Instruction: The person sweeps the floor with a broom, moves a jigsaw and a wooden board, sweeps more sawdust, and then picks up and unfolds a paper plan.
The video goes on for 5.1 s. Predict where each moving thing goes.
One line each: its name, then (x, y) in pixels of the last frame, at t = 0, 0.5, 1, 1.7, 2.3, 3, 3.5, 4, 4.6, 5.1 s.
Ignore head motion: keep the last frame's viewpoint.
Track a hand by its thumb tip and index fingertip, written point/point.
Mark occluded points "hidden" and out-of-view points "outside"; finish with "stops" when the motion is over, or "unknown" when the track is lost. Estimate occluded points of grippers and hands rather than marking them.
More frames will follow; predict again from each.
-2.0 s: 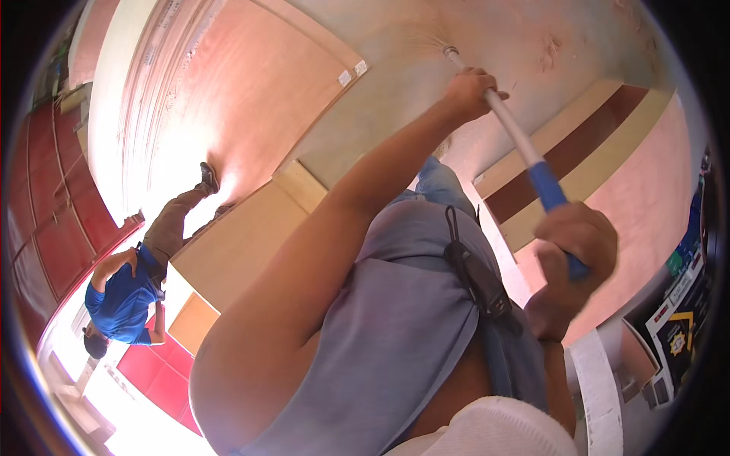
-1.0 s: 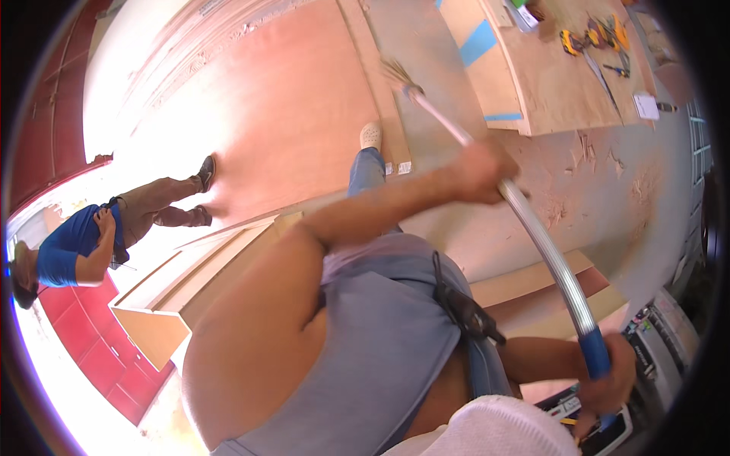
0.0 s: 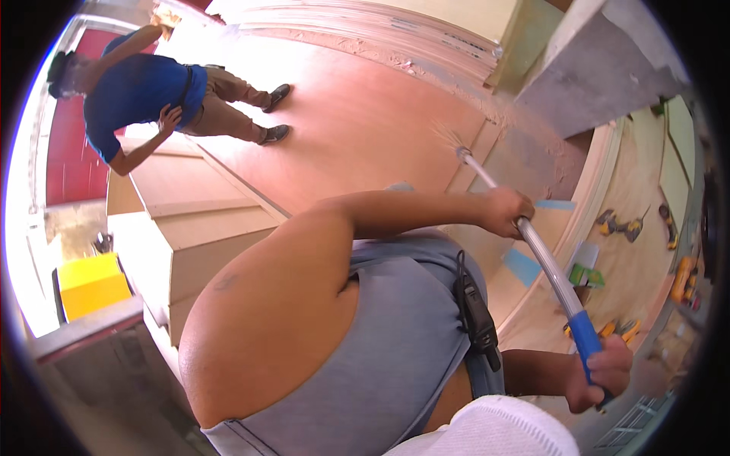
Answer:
broom with silver handle and blue grip: (532, 237) (383, 55) outside outside outside outside outside outside outside outside
left hand: (520, 240)/(515, 224) (405, 76)/(389, 81) (346, 11)/(334, 18) outside (267, 6)/(264, 10) outside (271, 12)/(268, 11) (335, 25)/(336, 26) (291, 16)/(286, 15) (348, 22)/(351, 23)
right hand: (589, 393)/(597, 375) (386, 18)/(410, 20) outside outside outside outside outside outside outside outside

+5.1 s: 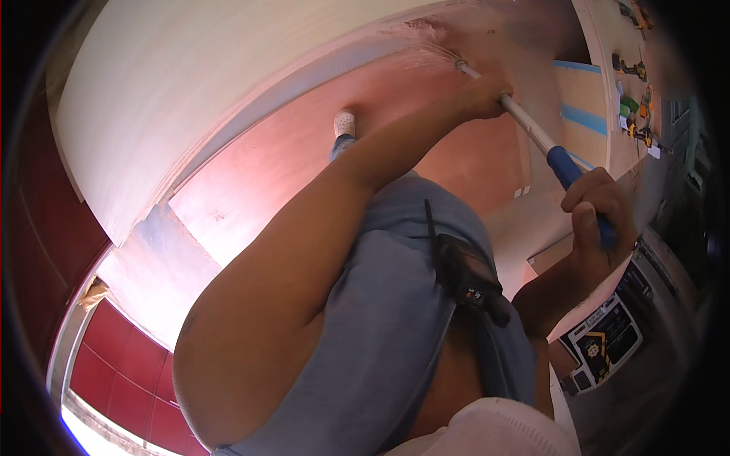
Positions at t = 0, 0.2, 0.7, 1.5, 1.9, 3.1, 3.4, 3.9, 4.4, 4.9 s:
broom with silver handle and blue grip: (522, 119) (544, 139) (375, 110) (608, 133) (583, 139) (624, 150) (637, 153) (580, 87) (617, 90) (645, 103)
left hand: (509, 108)/(505, 104) (524, 127)/(521, 119) (349, 110)/(336, 114) (578, 120)/(572, 111) (541, 127)/(533, 120) (596, 141)/(599, 138) (618, 149)/(621, 145) (536, 73)/(535, 67) (582, 80)/(589, 79) (623, 102)/(626, 100)
right hand: (582, 208)/(581, 219) (633, 307)/(629, 303) (462, 126)/(463, 125) (661, 213)/(656, 211) (639, 184)/(638, 186) (670, 197)/(667, 202) (678, 234)/(675, 233) (635, 119)/(637, 123) (663, 121)/(664, 125) (699, 170)/(695, 176)

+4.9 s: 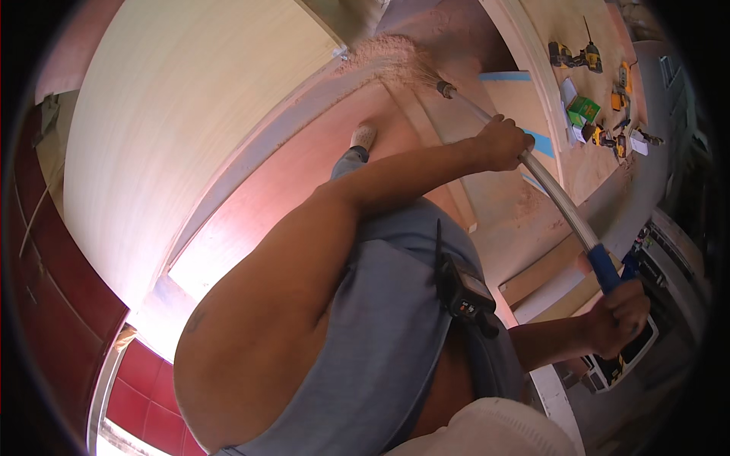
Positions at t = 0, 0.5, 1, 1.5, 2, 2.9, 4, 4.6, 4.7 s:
broom with silver handle and blue grip: (536, 169) (493, 155) (533, 174) (437, 64) (505, 155) (547, 193) (558, 148) (543, 216) (541, 212)
left hand: (513, 158)/(523, 152) (461, 142)/(471, 136) (497, 150)/(510, 147) (398, 46)/(404, 36) (494, 153)/(490, 146) (525, 180)/(523, 172) (535, 133)/(530, 122) (528, 214)/(521, 197) (527, 208)/(519, 192)
right hand: (628, 319)/(618, 322) (583, 244)/(580, 247) (599, 278)/(598, 277) (508, 134)/(506, 134) (552, 207)/(553, 215) (582, 336)/(579, 333) (574, 221)/(580, 233) (550, 300)/(557, 312) (546, 301)/(553, 314)

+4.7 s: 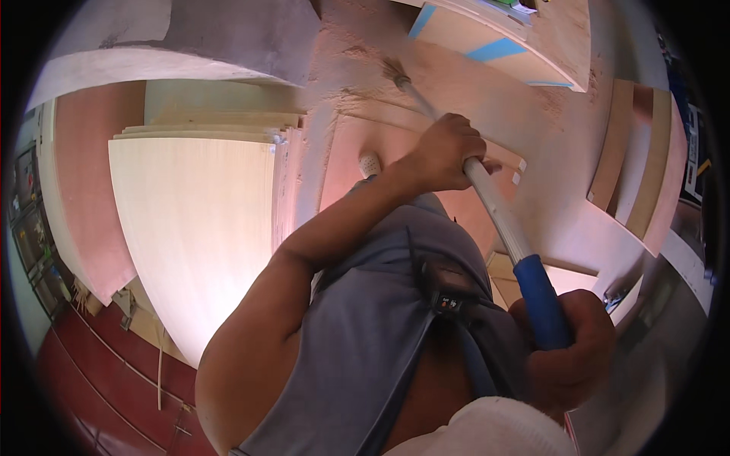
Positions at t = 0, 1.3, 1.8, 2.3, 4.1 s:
broom with silver handle and blue grip: (480, 180) (499, 183) (457, 177) (548, 201) (261, 272)
left hand: (487, 168)/(465, 160) (501, 173)/(487, 160) (440, 163)/(425, 157) (526, 176)/(511, 173) (291, 237)/(287, 244)
right hand: (507, 303)/(534, 307) (499, 294)/(521, 305) (558, 258)/(569, 260) (646, 327)/(643, 313) (176, 303)/(175, 287)

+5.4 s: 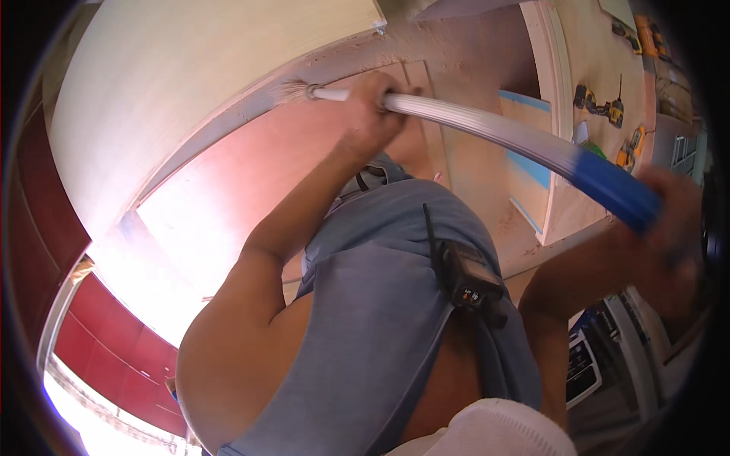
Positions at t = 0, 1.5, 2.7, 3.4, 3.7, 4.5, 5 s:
broom with silver handle and blue grip: (428, 109) (591, 149) (519, 232) (562, 187) (558, 226) (544, 226) (518, 308)
left hand: (414, 95)/(397, 92) (567, 137)/(561, 125) (498, 205)/(496, 195) (536, 137)/(537, 134) (526, 205)/(525, 194) (518, 194)/(519, 190) (505, 285)/(506, 279)
right hand: (616, 209)/(616, 210) (680, 317)/(677, 311) (530, 302)/(535, 304) (572, 272)/(576, 273) (583, 290)/(584, 291) (560, 289)/(562, 289) (514, 358)/(515, 361)

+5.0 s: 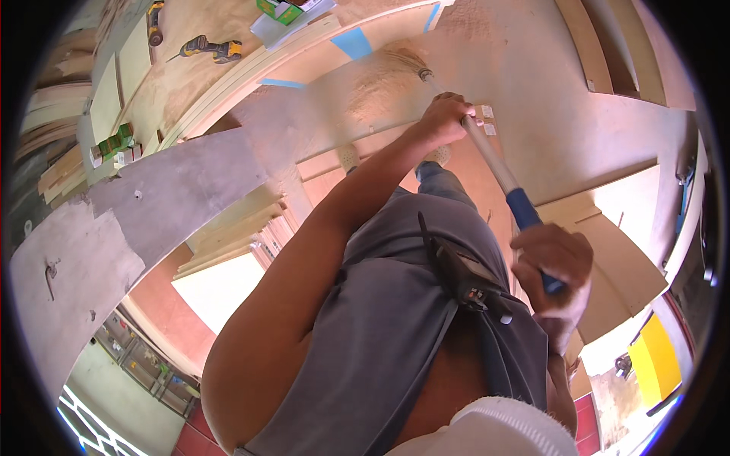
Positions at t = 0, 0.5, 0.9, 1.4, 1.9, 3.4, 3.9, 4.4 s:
broom with silver handle and blue grip: (480, 142) (425, 164) (504, 149) (547, 116) (441, 146) (607, 131) (549, 121) (574, 96)
left hand: (479, 122)/(469, 118) (405, 153)/(397, 152) (490, 129)/(490, 128) (528, 96)/(527, 95) (423, 140)/(412, 138) (569, 119)/(570, 113) (512, 121)/(510, 113) (535, 101)/(531, 93)
right hand: (518, 259)/(526, 259) (504, 218)/(501, 211) (547, 224)/(546, 218) (604, 215)/(604, 203) (558, 246)/(561, 235) (690, 234)/(693, 226) (626, 155)/(624, 147) (682, 150)/(687, 154)

